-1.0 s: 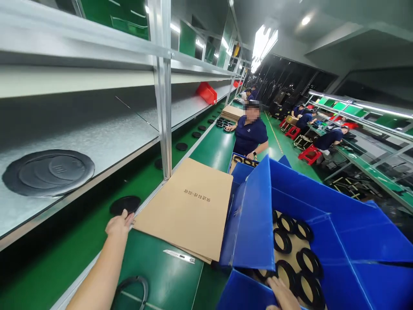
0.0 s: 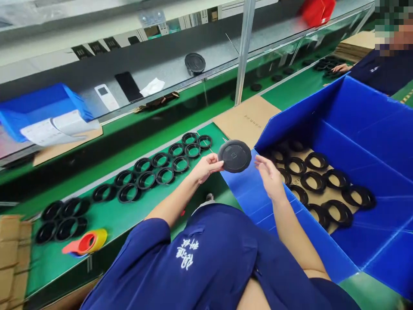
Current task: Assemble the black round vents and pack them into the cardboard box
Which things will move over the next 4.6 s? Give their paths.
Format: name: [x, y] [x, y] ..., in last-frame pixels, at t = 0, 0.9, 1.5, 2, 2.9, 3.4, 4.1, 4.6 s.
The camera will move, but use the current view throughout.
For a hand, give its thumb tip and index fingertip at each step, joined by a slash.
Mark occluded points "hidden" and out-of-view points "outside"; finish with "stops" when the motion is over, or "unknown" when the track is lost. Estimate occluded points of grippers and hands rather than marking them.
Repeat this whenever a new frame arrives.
black round louvered vent cover: [234, 156] [174, 144] [160, 142] [173, 142] [182, 137] stops
left hand: [226, 163]/[219, 162] [163, 145]/[175, 139] [150, 141]/[161, 134] [165, 140]/[174, 134] [171, 131]/[183, 126] [173, 131]/[185, 127] stops
right hand: [260, 164]/[257, 156] [180, 140]/[190, 147] [174, 132]/[177, 125] [173, 130]/[178, 126] [188, 135]/[192, 125] [192, 131]/[191, 125] [194, 126]/[192, 131] [195, 128]/[191, 130]

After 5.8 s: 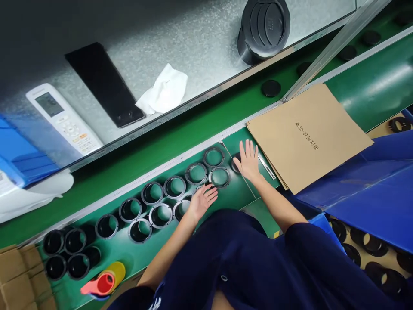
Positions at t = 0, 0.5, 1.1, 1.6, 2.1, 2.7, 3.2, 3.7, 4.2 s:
black round louvered vent cover: [270, 88] [270, 88] [218, 115] [186, 175] [208, 227] [222, 223] [223, 207] [214, 198] [214, 157]
left hand: [204, 186]/[211, 186] [198, 177]/[198, 173] [200, 158]/[198, 156] [155, 165]/[185, 151] [176, 197]/[210, 188] [192, 201]/[223, 190] [197, 185]/[225, 178] [202, 181]/[221, 181] [189, 180]/[201, 180]
right hand: [234, 160]/[240, 146] [267, 92]/[264, 96] [218, 118]/[220, 122] [182, 224]/[185, 218] [229, 241]/[234, 214] [237, 230]/[227, 208] [251, 206]/[232, 193] [211, 217]/[208, 190] [205, 166]/[211, 145]

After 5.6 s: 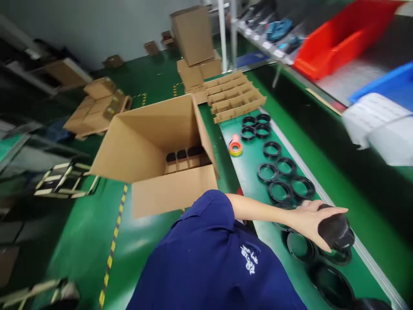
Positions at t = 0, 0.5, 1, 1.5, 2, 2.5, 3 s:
black round louvered vent cover: hidden hidden [180, 160] [182, 164] [181, 165] [175, 151] hidden
black round louvered vent cover: [334, 226] [177, 171] [165, 164] [173, 167] [172, 169] hidden hidden
black vent base ring: [342, 237] [182, 170] [165, 165] [173, 168] [172, 169] hidden hidden
left hand: [334, 256]/[345, 210] [186, 180]/[172, 163] [168, 170]/[165, 159] [177, 172]/[175, 164] [177, 170]/[175, 165] unknown

